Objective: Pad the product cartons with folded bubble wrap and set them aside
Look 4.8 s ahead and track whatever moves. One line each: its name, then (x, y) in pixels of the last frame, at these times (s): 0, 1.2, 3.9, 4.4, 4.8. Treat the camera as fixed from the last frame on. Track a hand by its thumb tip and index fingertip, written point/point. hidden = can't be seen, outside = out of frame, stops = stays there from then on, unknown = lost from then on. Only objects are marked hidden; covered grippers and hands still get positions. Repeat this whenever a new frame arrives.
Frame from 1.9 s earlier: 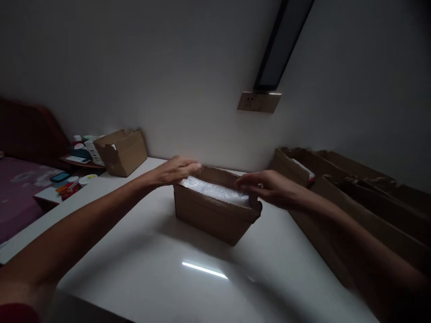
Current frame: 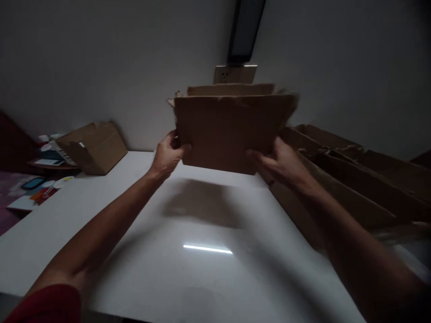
open brown cardboard carton: (229, 128) (250, 166) (255, 155) stops
brown carton with white product box: (94, 148) (94, 148) (118, 225) (132, 217) (143, 210)
clear bubble wrap strip: hidden (161, 161) (161, 161) (156, 163) (215, 218)
left hand: (195, 148)/(189, 134) (238, 188)/(234, 170) (84, 271)/(83, 257) unknown
right hand: (251, 155)/(255, 136) (256, 199)/(263, 184) (166, 208)/(159, 207) (168, 155)/(163, 153) (219, 194)/(211, 194)

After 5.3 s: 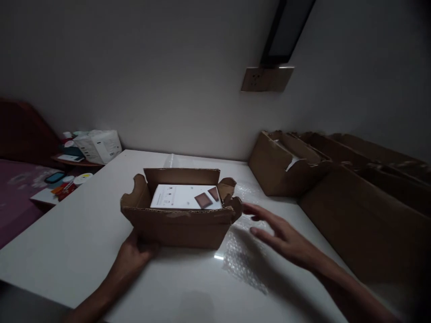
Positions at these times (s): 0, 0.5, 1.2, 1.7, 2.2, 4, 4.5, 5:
brown carton with white product box: (182, 211) (197, 189) (197, 189) (197, 189) (197, 189) (198, 190) (190, 201) (188, 203)
clear bubble wrap strip: (244, 251) (244, 251) (248, 275) (245, 268) (244, 277) (256, 195) (164, 188) (163, 191)
left hand: (155, 242)/(150, 228) (167, 217)/(159, 201) (233, 301)/(235, 259) (235, 311)/(237, 268) (233, 308)/(238, 270) (170, 196)/(177, 198) (152, 221)/(159, 220) (151, 222)/(160, 220)
right hand: (252, 229)/(241, 208) (242, 241)/(235, 221) (273, 299)/(265, 289) (256, 311)/(243, 307) outside/(242, 308) (263, 197)/(262, 187) (165, 177)/(171, 178) (155, 183)/(159, 185)

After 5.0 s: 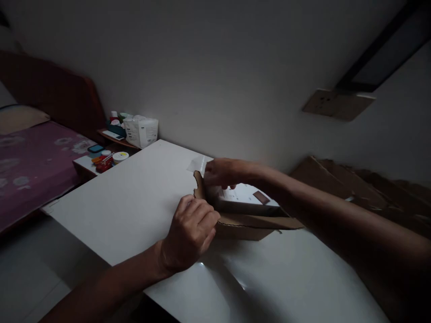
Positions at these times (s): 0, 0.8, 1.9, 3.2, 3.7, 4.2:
brown carton with white product box: (242, 210) (239, 207) (320, 263) (427, 303) stops
clear bubble wrap strip: (211, 190) (209, 190) (269, 209) hidden hidden hidden
left hand: (211, 218)/(220, 219) (200, 228)/(197, 203) (261, 256)/(256, 225) outside outside outside
right hand: (207, 181)/(208, 184) (319, 240)/(320, 227) outside/(351, 312) outside outside outside

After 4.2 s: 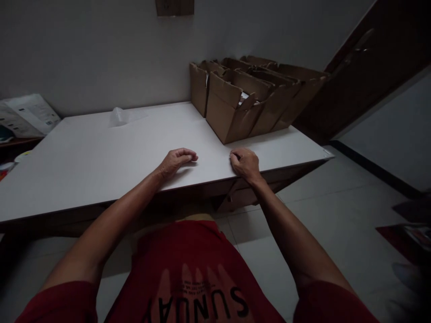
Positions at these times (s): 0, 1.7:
left hand: (193, 157)/(194, 155) (182, 142)/(185, 142)

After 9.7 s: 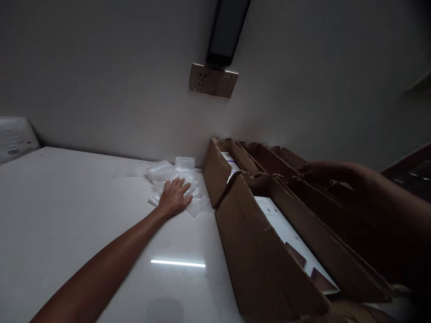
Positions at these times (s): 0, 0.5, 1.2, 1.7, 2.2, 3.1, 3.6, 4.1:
brown carton with white product box: (283, 251) (283, 251) (283, 251) (283, 251) (283, 251) (266, 246) outside outside
curled bubble wrap sheet: (135, 170) (135, 170) (141, 174) (134, 177) (154, 165) hidden hidden hidden
small bubble wrap piece: hidden hidden (171, 186) (166, 185) (175, 184) (154, 197) stops
left hand: (190, 196)/(190, 185) (190, 196)/(190, 185) (147, 194)/(154, 184) (124, 194)/(119, 179) (149, 180)/(149, 172) outside/(125, 288) outside/(88, 293) outside/(107, 309)

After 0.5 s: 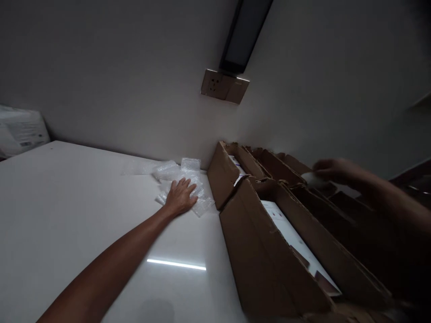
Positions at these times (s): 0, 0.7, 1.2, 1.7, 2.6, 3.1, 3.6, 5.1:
brown carton with white product box: (286, 251) (286, 251) (286, 251) (286, 251) (272, 248) outside (215, 322) (125, 196)
curled bubble wrap sheet: (140, 168) (148, 172) (140, 175) (159, 164) hidden hidden hidden hidden
small bubble wrap piece: hidden (178, 186) (173, 185) (181, 184) (165, 196) (165, 196) (165, 196) hidden
left hand: (195, 197)/(195, 186) (155, 192)/(161, 183) (131, 191)/(127, 176) (155, 179)/(156, 171) outside/(135, 282) outside/(101, 284) outside/(120, 300) (74, 240)/(79, 219)

